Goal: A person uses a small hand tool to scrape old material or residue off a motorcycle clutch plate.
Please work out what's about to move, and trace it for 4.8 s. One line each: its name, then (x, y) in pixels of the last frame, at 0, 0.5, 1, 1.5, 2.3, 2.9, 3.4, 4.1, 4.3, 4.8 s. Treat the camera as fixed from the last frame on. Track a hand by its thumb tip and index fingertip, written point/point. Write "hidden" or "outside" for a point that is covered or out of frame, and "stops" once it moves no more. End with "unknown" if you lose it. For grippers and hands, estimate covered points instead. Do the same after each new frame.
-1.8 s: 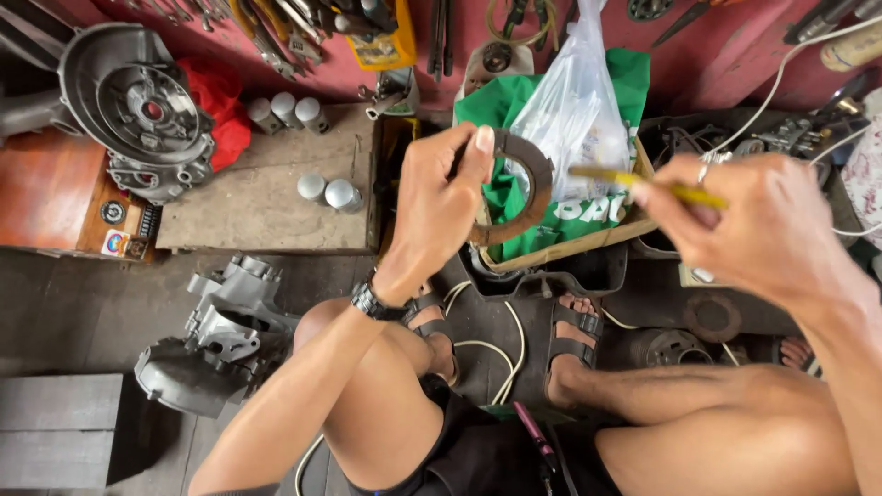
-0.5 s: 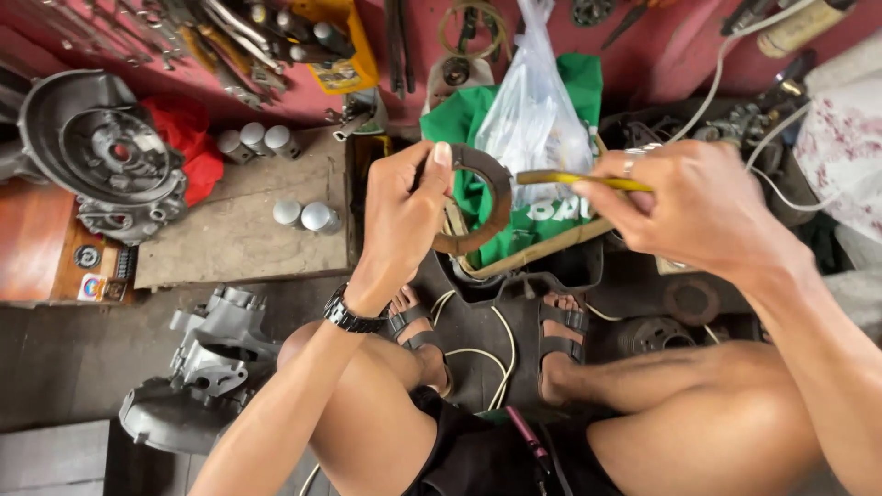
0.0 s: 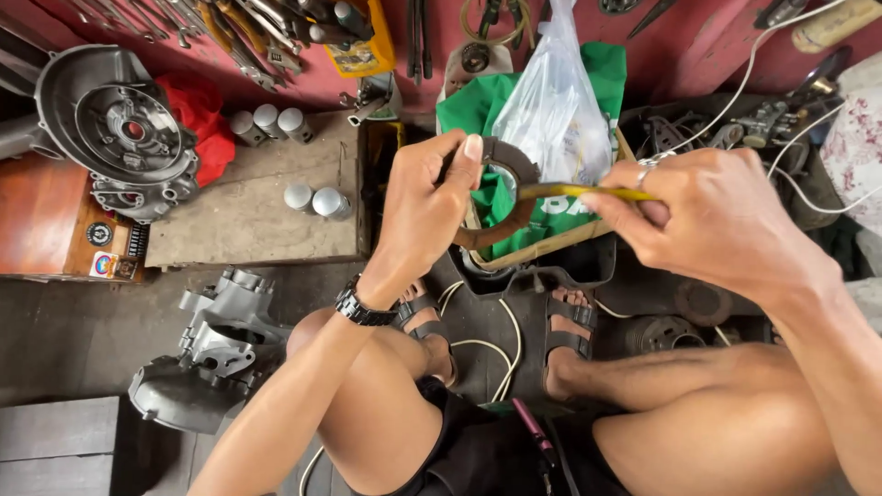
yellow scraper blade: (593, 193) (626, 184) (585, 203) (647, 181) (625, 192) (599, 213) (636, 178) (618, 181) (608, 207) (589, 202)
left hand: (476, 144)/(469, 186) (466, 143)/(457, 187) (477, 149)/(473, 187) (481, 148)/(469, 189) (485, 157)/(474, 191) (496, 153)/(486, 194) (485, 149)/(473, 190) (477, 145)/(465, 190) (480, 156)/(471, 191) (487, 149)/(478, 189)
right hand: (602, 192)/(618, 198) (625, 192)/(629, 190) (592, 209)/(608, 219) (652, 184)/(660, 192) (631, 194)/(643, 193) (605, 221)/(622, 225) (640, 177)/(656, 182) (621, 184)/(635, 182) (611, 213)/(620, 214) (591, 204)/(614, 211)

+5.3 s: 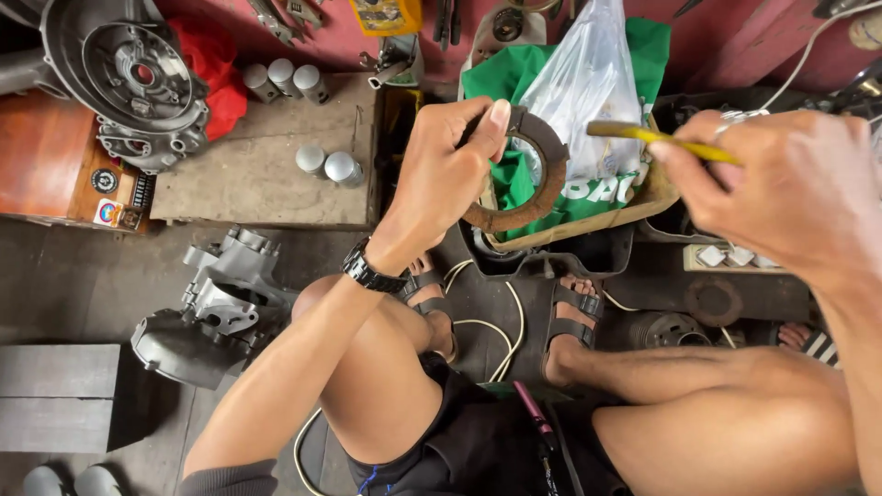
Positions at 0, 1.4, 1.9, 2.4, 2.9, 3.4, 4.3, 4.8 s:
rusty ring-shaped clutch plate: (507, 167) (516, 171) (517, 179) (515, 183) (515, 177) (500, 147) (493, 139) (510, 152)
yellow scraper blade: (666, 142) (645, 167) (694, 149) (651, 197) (634, 190) (638, 204) (641, 189) (585, 190)
left hand: (502, 111)/(485, 163) (522, 123)/(503, 165) (516, 128)/(503, 170) (513, 129)/(496, 173) (512, 122)/(498, 169) (478, 92)/(485, 142) (459, 81)/(468, 132) (486, 97)/(492, 150)
right hand: (675, 133)/(686, 142) (649, 163)/(670, 167) (687, 143)/(696, 153) (649, 196)/(651, 198) (633, 205)/(633, 202) (633, 211)/(639, 222) (641, 191)/(652, 208) (600, 193)/(612, 210)

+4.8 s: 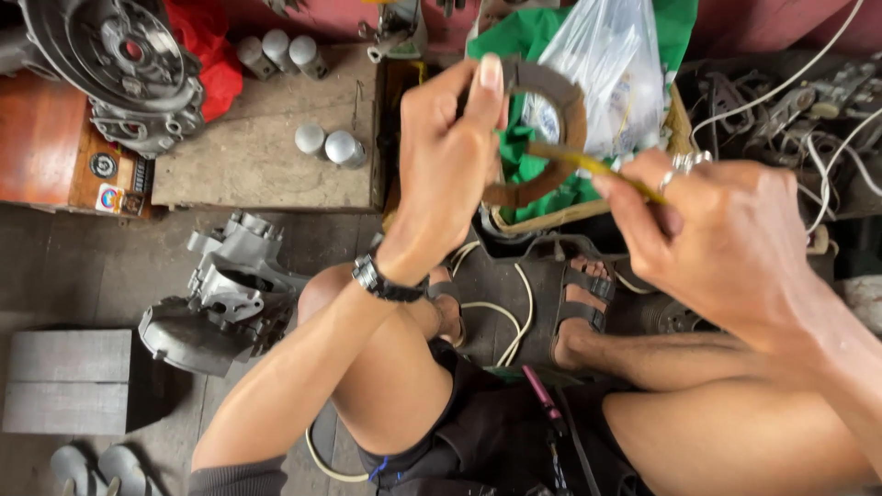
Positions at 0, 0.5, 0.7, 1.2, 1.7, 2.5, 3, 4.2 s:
rusty ring-shaped clutch plate: (518, 131) (511, 123) (531, 126) (529, 128) (515, 127) (507, 121) (518, 94) (517, 156)
yellow scraper blade: (601, 171) (639, 183) (601, 177) (586, 177) (645, 183) (639, 171) (669, 131) (560, 189)
left hand: (491, 68)/(498, 129) (473, 61)/(483, 120) (500, 64)/(510, 126) (497, 69)/(508, 128) (479, 67)/(485, 129) (462, 56)/(473, 122) (435, 53)/(477, 96) (436, 153)/(485, 183)
right hand: (618, 174)/(630, 193) (651, 188)/(657, 198) (615, 183)/(630, 194) (605, 182)/(622, 193) (661, 188)/(673, 206) (661, 172)/(669, 196) (695, 172)/(674, 190) (593, 202)/(594, 193)

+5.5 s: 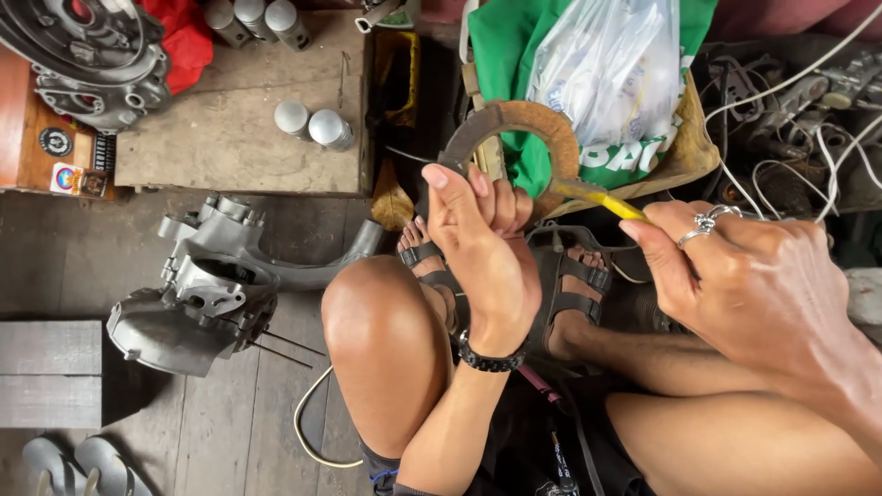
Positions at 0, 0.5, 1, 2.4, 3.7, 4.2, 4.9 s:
rusty ring-shaped clutch plate: (510, 165) (516, 165) (507, 158) (512, 155) (518, 147) (513, 152) (476, 151)
yellow scraper blade: (606, 201) (639, 191) (590, 203) (610, 198) (599, 187) (619, 188) (647, 172)
left hand: (434, 174)/(480, 200) (431, 168)/(480, 195) (425, 166)/(476, 196) (424, 166)/(477, 194) (428, 158)/(483, 185) (431, 155)/(481, 185) (390, 161)/(442, 181)
right hand: (652, 216)/(668, 217) (677, 200)/(692, 211) (628, 216)/(652, 211) (651, 210)/(671, 208) (640, 200)/(664, 194) (660, 197)/(686, 210) (681, 188)/(702, 189)

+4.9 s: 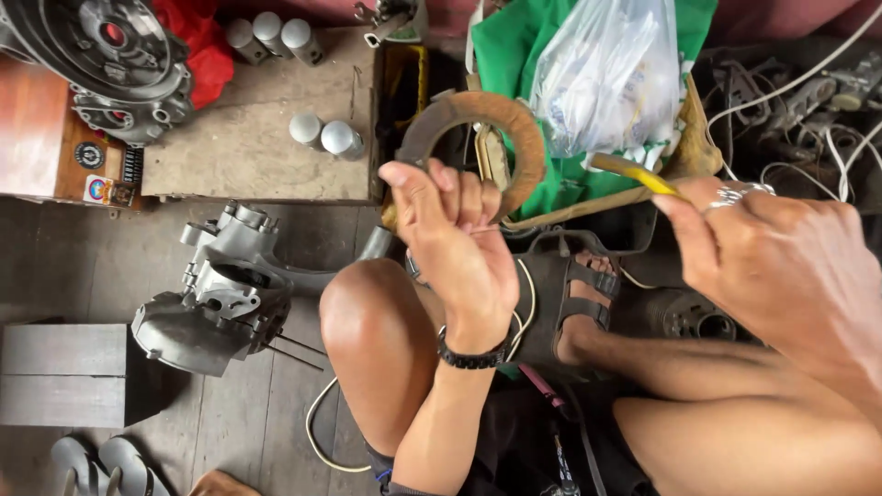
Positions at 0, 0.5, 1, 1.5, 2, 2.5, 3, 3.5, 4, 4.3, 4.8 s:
rusty ring-shaped clutch plate: (471, 160) (459, 154) (492, 150) (485, 154) (500, 140) (524, 138) (583, 68) (613, 133) (577, 142) (565, 147) (557, 156)
yellow scraper blade: (644, 176) (641, 168) (583, 188) (623, 178) (625, 181) (605, 184) (791, 115) (668, 184) (732, 164) (722, 158) (696, 177)
left hand: (389, 171)/(440, 189) (369, 175)/(426, 194) (401, 168)/(458, 190) (395, 165)/(450, 188) (408, 152)/(462, 175) (434, 147)/(488, 178) outside/(555, 63) (643, 55)/(589, 125) (610, 78)/(566, 124) (603, 83)/(553, 129) (596, 88)/(567, 135)
right hand: (677, 191)/(698, 192) (684, 187)/(695, 199) (627, 213)/(644, 200) (662, 201)/(695, 215) (671, 195)/(688, 207) (646, 205)/(675, 206) (813, 128)/(813, 161) (703, 188)/(714, 200) (745, 156)/(751, 162) (738, 155)/(739, 150) (712, 192)/(710, 179)

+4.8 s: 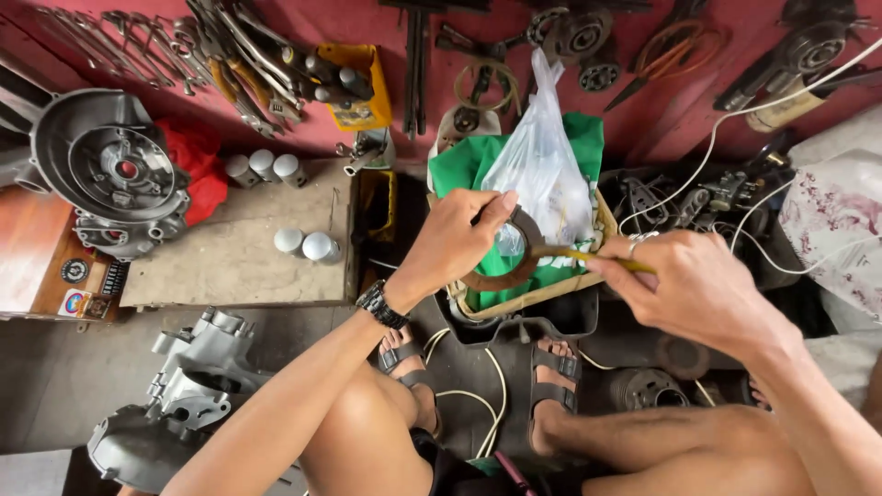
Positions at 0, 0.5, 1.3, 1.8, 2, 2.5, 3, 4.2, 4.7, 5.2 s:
yellow scraper blade: (593, 258) (600, 246) (630, 235) (639, 241) (588, 257) (627, 236) (577, 263) (613, 251) (597, 239) (614, 244)
left hand: (511, 202)/(500, 233) (516, 194)/(502, 228) (513, 198)/(496, 232) (502, 194)/(476, 236) (516, 202)/(501, 234) (504, 195)/(479, 236) (503, 188)/(486, 227) (504, 191)/(486, 233) (505, 193)/(481, 235) (505, 199)/(478, 241)
right hand: (603, 267)/(603, 258) (609, 259)/(602, 245) (640, 239)/(646, 241) (653, 245)/(651, 241) (600, 262)/(597, 256) (633, 236)/(642, 238) (589, 266)/(593, 263) (613, 257)/(613, 249) (601, 247)/(607, 232) (613, 244)/(618, 243)

